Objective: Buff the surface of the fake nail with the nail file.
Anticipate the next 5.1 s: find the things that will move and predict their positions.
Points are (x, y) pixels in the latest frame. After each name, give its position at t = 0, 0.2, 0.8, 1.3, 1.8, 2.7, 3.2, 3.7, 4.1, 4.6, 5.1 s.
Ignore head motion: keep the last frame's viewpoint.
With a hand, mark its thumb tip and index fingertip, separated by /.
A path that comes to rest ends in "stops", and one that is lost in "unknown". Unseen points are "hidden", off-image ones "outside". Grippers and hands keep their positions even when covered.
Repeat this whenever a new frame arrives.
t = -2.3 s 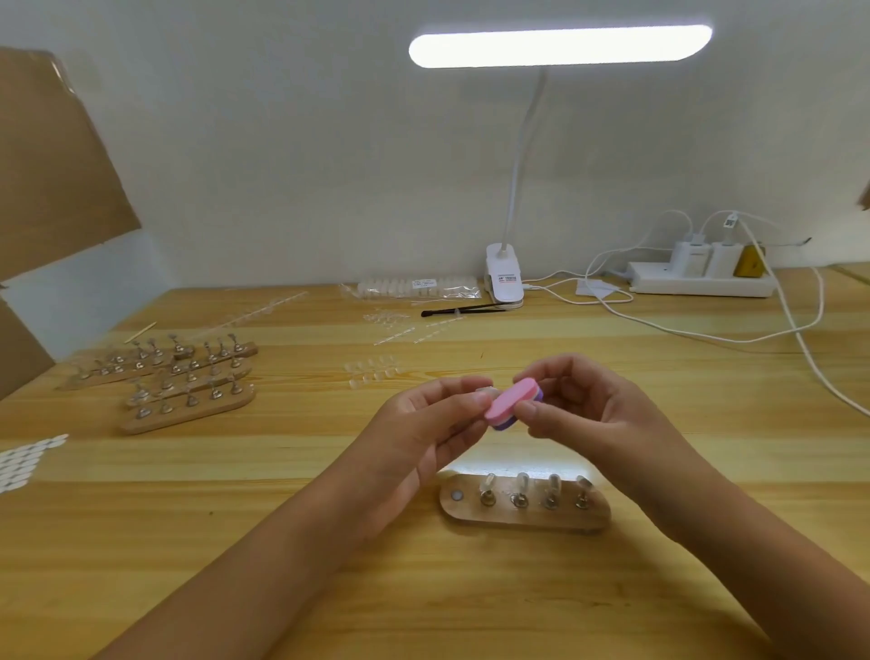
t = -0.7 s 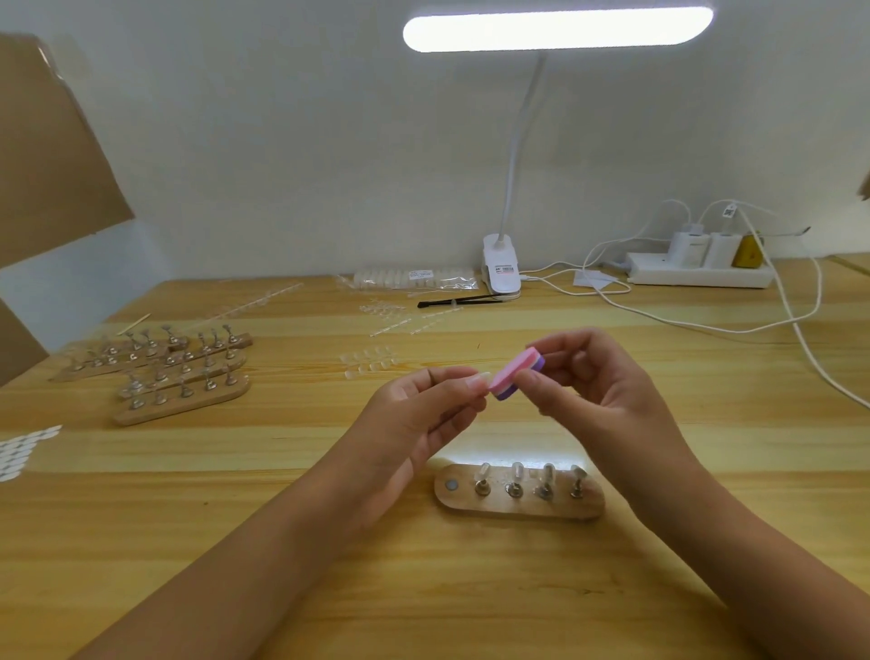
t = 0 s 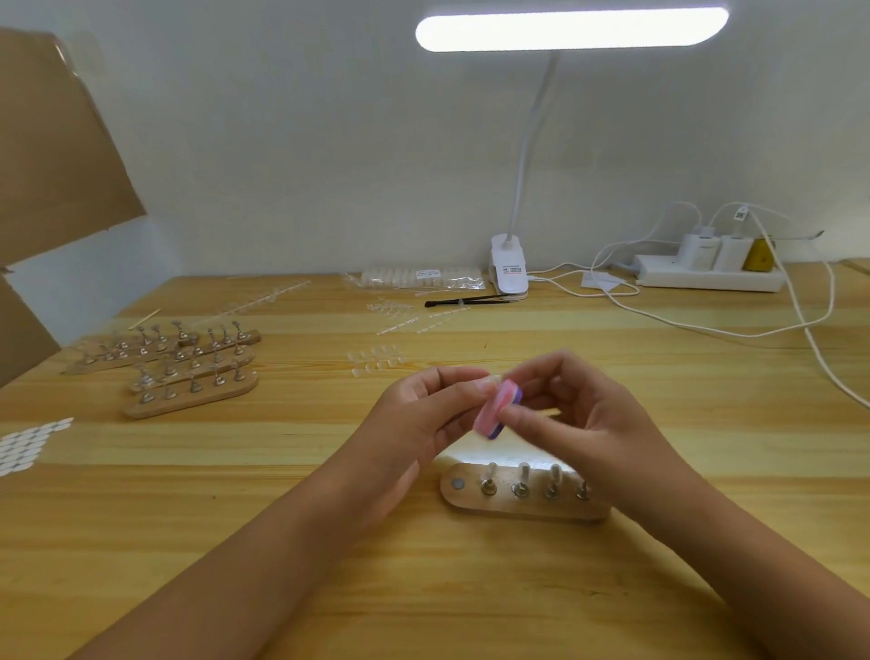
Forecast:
pink and purple nail buffer: (498, 408) (517, 376) (515, 384) (515, 386) (505, 401) (503, 403) (508, 385) (518, 401) (505, 406) stops
left hand: (491, 382)/(492, 373) (492, 380)/(495, 370) (492, 379)/(500, 365) (496, 380)/(500, 362) (488, 377)/(497, 361) (492, 381)/(503, 367) stops
right hand: (506, 417)/(501, 386) (526, 392)/(521, 356) (521, 396)/(516, 359) (522, 391)/(519, 366) (517, 397)/(518, 388) (516, 400)/(511, 381) (524, 384)/(517, 367) (533, 388)/(521, 362) (522, 396)/(500, 364) (526, 397)/(513, 375) (519, 394)/(505, 381)

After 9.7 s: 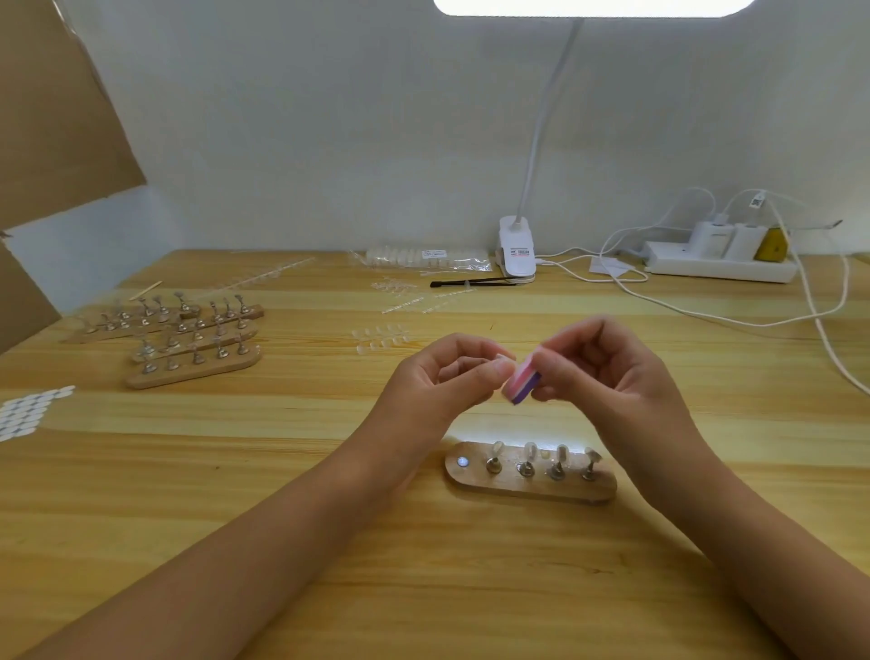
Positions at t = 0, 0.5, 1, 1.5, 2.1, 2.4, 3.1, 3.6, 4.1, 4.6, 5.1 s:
pink and purple nail buffer: (523, 377) (515, 390) (507, 392) (521, 372) (532, 367) (513, 395) (517, 390) (534, 358) (524, 364) (516, 387) (522, 371)
left hand: (513, 366)/(516, 363) (511, 367)/(515, 362) (511, 363)/(515, 361) (510, 364)/(511, 362) (505, 363)/(503, 359) (503, 360)/(512, 359) (506, 357)/(498, 336) (509, 361)/(512, 347) stops
right hand: (541, 366)/(539, 354) (537, 369)/(537, 361) (525, 373)/(524, 364) (538, 362)/(536, 353) (551, 352)/(542, 342) (531, 379)/(523, 365) (529, 386)/(526, 362) (556, 350)/(541, 330) (549, 365)/(533, 339) (539, 376)/(521, 349) (548, 364)/(522, 336)

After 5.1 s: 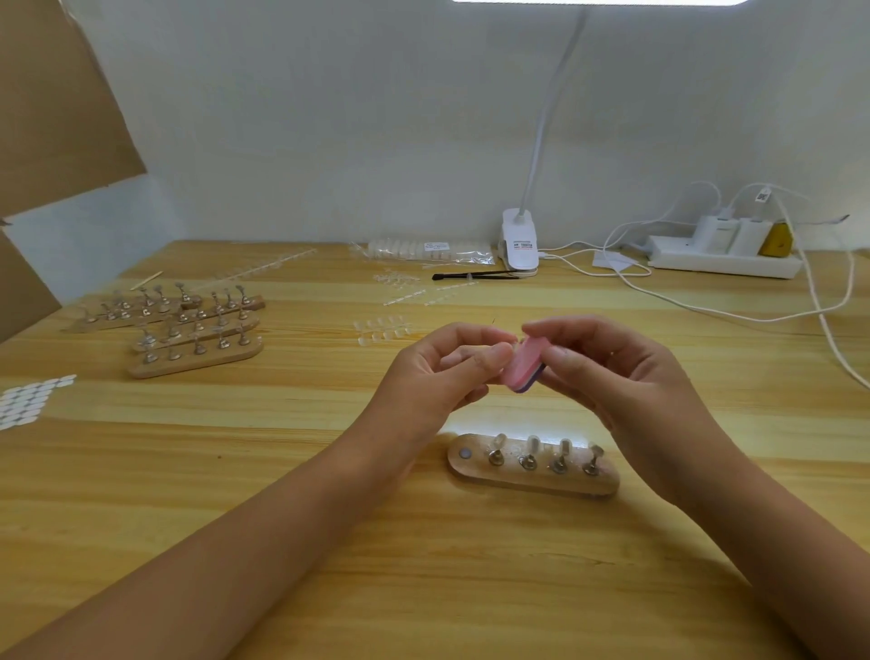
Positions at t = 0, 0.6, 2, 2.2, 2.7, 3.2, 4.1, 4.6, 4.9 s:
pink and purple nail buffer: (526, 363) (528, 362) (508, 375) (514, 366) (527, 363) (529, 363) (535, 359) (522, 366) (539, 348)
left hand: (513, 349)/(520, 342) (513, 349)/(521, 345) (507, 343)/(506, 341) (507, 344)/(502, 341) (511, 348)/(505, 352) (508, 353)/(507, 350) (510, 354)/(504, 355) (505, 347)/(502, 347) (511, 348)/(509, 344)
right hand: (553, 356)/(527, 328) (552, 354)/(535, 335) (538, 368)/(534, 353) (546, 362)/(538, 346) (557, 357)/(548, 341) (554, 353)/(542, 338) (560, 348)/(546, 334) (536, 369)/(522, 330) (558, 350)/(541, 308)

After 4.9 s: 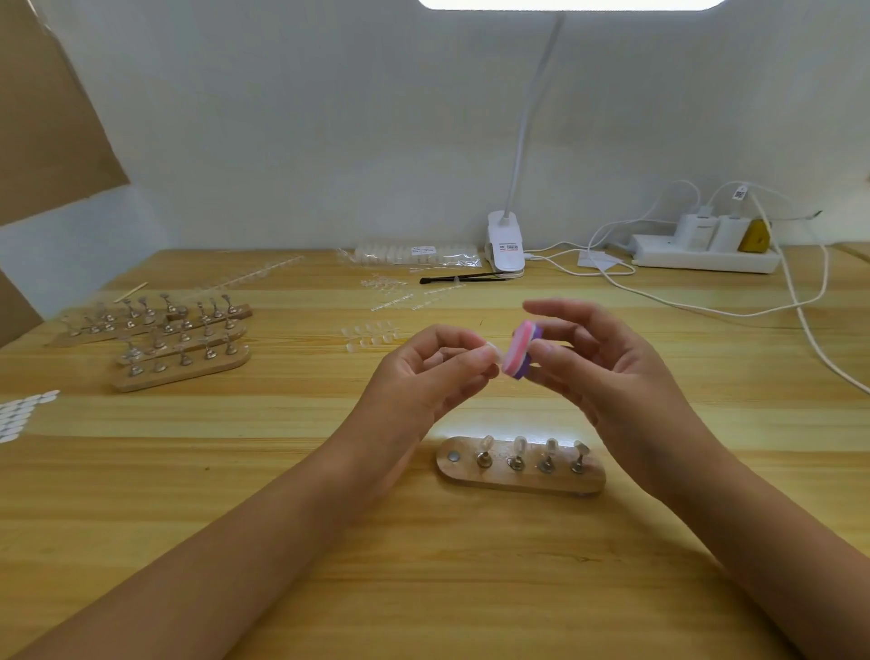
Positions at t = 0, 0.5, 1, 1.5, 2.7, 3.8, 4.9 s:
pink and purple nail buffer: (522, 350) (508, 370) (510, 360) (518, 339) (550, 331) (545, 337) (501, 384)
clear fake nail on metal peg: (493, 354) (490, 353) (487, 354) (486, 350) hidden (458, 450) (458, 450)
clear fake nail on metal peg: (485, 453) (485, 453) (485, 453) (485, 453) (485, 453) (484, 342) (477, 350)
left hand: (494, 350)/(492, 347) (495, 350)/(499, 342) (491, 351)/(491, 346) (484, 343)/(482, 337) (507, 467)/(506, 432) (490, 339)/(507, 343) (477, 343)/(484, 336)
right hand: (540, 351)/(522, 310) (523, 372)/(515, 340) (528, 364)/(525, 338) (549, 341)/(547, 319) (576, 323)/(561, 310) (563, 332)/(544, 321) (521, 372)/(498, 352)

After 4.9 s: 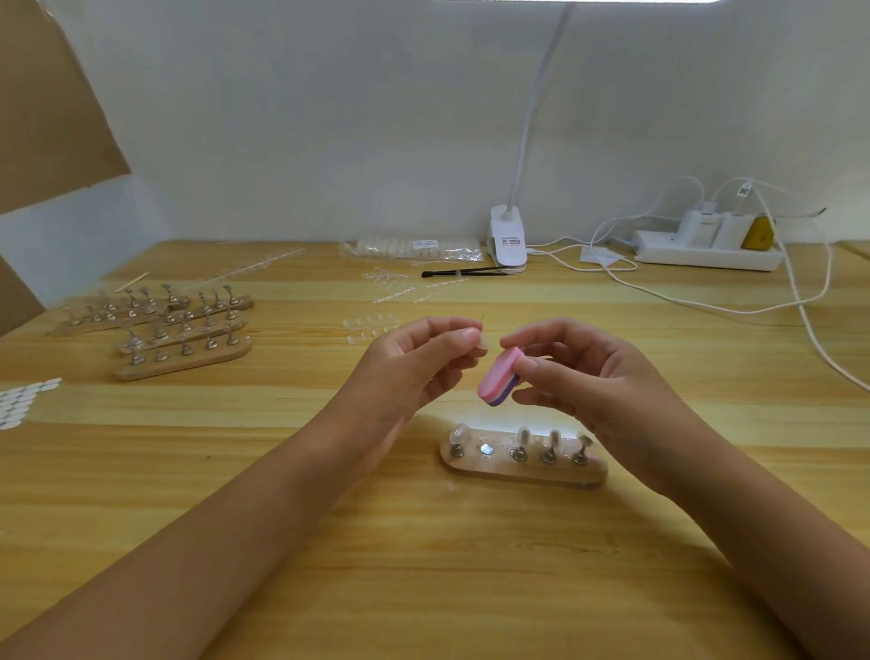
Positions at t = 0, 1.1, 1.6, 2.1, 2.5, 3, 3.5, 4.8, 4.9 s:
left hand: (479, 335)/(486, 329) (487, 352)/(491, 341) (491, 346)/(491, 339) stops
right hand: (522, 364)/(500, 344) (516, 371)/(502, 353) (520, 362)/(506, 341) (524, 361)/(517, 340) (513, 373)/(500, 354) (528, 360)/(515, 333) (526, 360)/(514, 336) (519, 374)/(517, 352) (526, 362)/(523, 341)

